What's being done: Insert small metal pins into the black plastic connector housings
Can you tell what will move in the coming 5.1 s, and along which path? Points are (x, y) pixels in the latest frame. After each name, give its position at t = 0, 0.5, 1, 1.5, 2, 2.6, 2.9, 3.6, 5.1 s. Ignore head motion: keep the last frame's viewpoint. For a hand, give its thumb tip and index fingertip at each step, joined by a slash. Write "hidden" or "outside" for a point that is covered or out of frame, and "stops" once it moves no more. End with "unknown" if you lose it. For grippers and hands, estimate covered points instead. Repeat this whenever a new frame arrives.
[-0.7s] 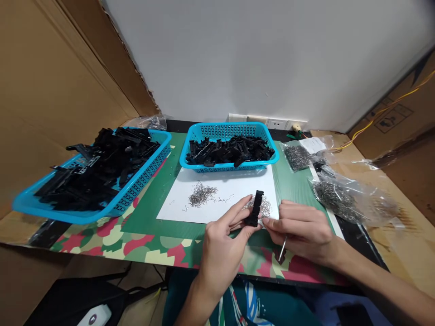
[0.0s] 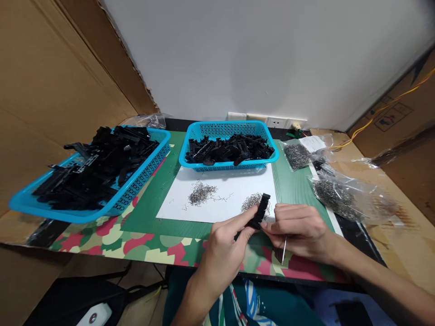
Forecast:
black plastic connector housing: (260, 212) (262, 214) (265, 211) (273, 216) (276, 213) (271, 218) (270, 220) (253, 173) hidden
thin metal tool: (284, 249) (283, 248) (289, 235) (292, 217) (290, 188) (281, 199) (281, 203) (313, 169) (281, 194)
left hand: (248, 225)/(260, 203) (247, 227)/(262, 206) (251, 227)/(267, 203) (272, 221)/(274, 213) (268, 223)/(273, 220) (269, 226)/(271, 230) (269, 226)/(270, 234) (237, 190)/(240, 178) unknown
right hand: (271, 234)/(268, 245) (267, 236)/(266, 245) (272, 224)/(263, 222) (282, 216)/(278, 218) (280, 197)/(279, 199) (270, 208)/(276, 215) (270, 214)/(274, 219) (309, 163)/(304, 166) (274, 189)/(273, 199)

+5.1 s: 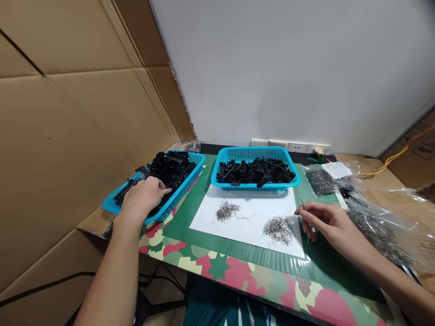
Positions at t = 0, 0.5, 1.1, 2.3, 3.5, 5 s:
black plastic connector housing: hidden hidden (143, 181) (254, 219) (261, 219) (258, 216)
thin metal tool: (305, 216) (290, 217) (262, 208) (281, 209) (290, 232) (292, 203)
right hand: (298, 210)/(297, 220) (277, 214)/(274, 218) (258, 215)/(255, 217) (274, 212)/(277, 215) (277, 224)/(270, 224) (281, 210)/(284, 211)

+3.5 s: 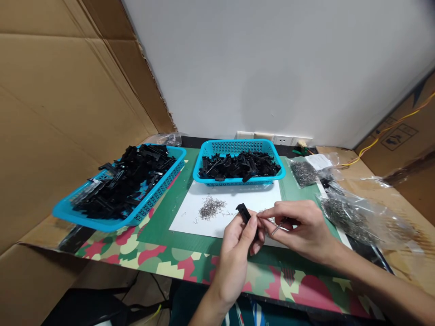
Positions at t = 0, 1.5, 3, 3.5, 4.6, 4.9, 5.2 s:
thin metal tool: (276, 229) (278, 198) (264, 203) (264, 204) hidden hidden hidden
left hand: (258, 215)/(262, 225) (243, 219)/(241, 220) (251, 219)/(251, 205) (251, 220)/(251, 206) (251, 221)/(253, 208) stops
right hand: (263, 222)/(256, 222) (267, 206)/(270, 207) (257, 206)/(257, 209) (258, 208)/(258, 211) (255, 193)/(260, 198) (257, 193)/(255, 199) (256, 204)/(255, 207)

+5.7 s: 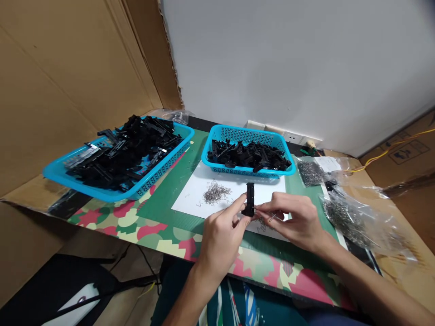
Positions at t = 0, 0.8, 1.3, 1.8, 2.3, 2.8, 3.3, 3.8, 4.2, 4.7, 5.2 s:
black plastic connector housing: (249, 200) (254, 203) (248, 200) (252, 201) (245, 214) (240, 214) (241, 213) (241, 216) (242, 216) (243, 214) (246, 219)
thin metal tool: (273, 216) (267, 216) (266, 214) (268, 212) (266, 211) (262, 216) (263, 208) stops
left hand: (243, 215)/(249, 193) (242, 215)/(253, 193) (246, 214)/(248, 196) (247, 218)/(242, 184) (248, 213)/(251, 217) (243, 211)/(244, 219) (244, 211)/(244, 217) (245, 213)/(245, 220) (245, 214)/(245, 221) (245, 213)/(249, 212) (251, 217)/(255, 222)
right hand: (262, 211)/(258, 215) (261, 213)/(255, 220) (261, 214)/(258, 209) (258, 215)/(259, 211) (259, 218)/(254, 217) (259, 215)/(252, 220) (260, 212)/(258, 218) (254, 213)/(256, 218) (253, 214)/(257, 219) (252, 216)/(260, 218) (253, 218)/(260, 217)

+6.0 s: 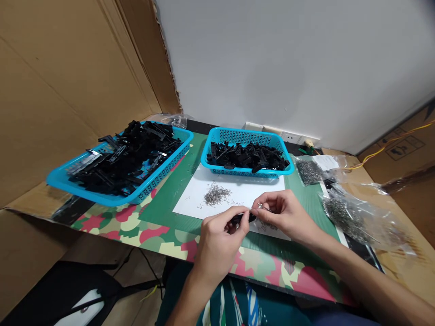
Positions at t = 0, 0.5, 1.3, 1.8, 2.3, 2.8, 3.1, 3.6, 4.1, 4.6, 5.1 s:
black plastic connector housing: (243, 218) (243, 218) (248, 226) (226, 214) (236, 219) (232, 217) (242, 211) (252, 210) (257, 213) (260, 213) (249, 206)
thin metal tool: (261, 206) (266, 205) (262, 206) (268, 201) (265, 207) (264, 228) (273, 229) (271, 237) (269, 229) (266, 218) (263, 209)
left hand: (246, 215)/(251, 217) (244, 215)/(248, 211) (250, 225)/(250, 217) (232, 211)/(234, 213) (250, 215)/(250, 224) (245, 218)/(246, 228) (248, 224)/(250, 204) (250, 224)/(257, 218) (253, 226)/(262, 221) (250, 221)/(260, 221) (243, 217)/(245, 211)
right hand: (249, 215)/(253, 216) (257, 212)/(267, 217) (257, 215)/(263, 222) (254, 213)/(261, 213) (254, 222)/(263, 220) (261, 222)/(252, 226) (265, 218)/(261, 223) (264, 229)/(259, 232) (263, 230)/(257, 234) (273, 212)/(259, 224) (259, 207)/(249, 211)

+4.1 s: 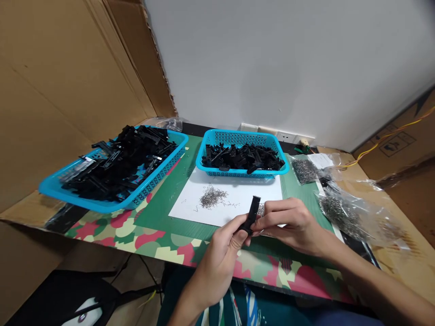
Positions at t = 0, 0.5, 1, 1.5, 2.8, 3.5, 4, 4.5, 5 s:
black plastic connector housing: (252, 215) (255, 214) (245, 208) (242, 212) (237, 221) (218, 198) (224, 200) (236, 206) (234, 207)
thin metal tool: (264, 231) (261, 220) (258, 210) (256, 202) (256, 196) (245, 198) (249, 198) (256, 213) (252, 223)
left hand: (248, 228)/(258, 223) (246, 223)/(256, 222) (239, 219)/(241, 213) (238, 221)/(241, 215) (239, 221)/(243, 216) (222, 211)/(228, 208) (229, 212)/(235, 210) (241, 219)/(246, 222) (241, 225)/(243, 223)
right hand: (258, 232)/(252, 236) (267, 213)/(255, 225) (254, 209)/(245, 213) (258, 198)/(249, 201) (251, 200)/(250, 205) (239, 205)/(237, 203) (244, 203)/(245, 206) (241, 221)/(240, 220) (241, 225)/(236, 226)

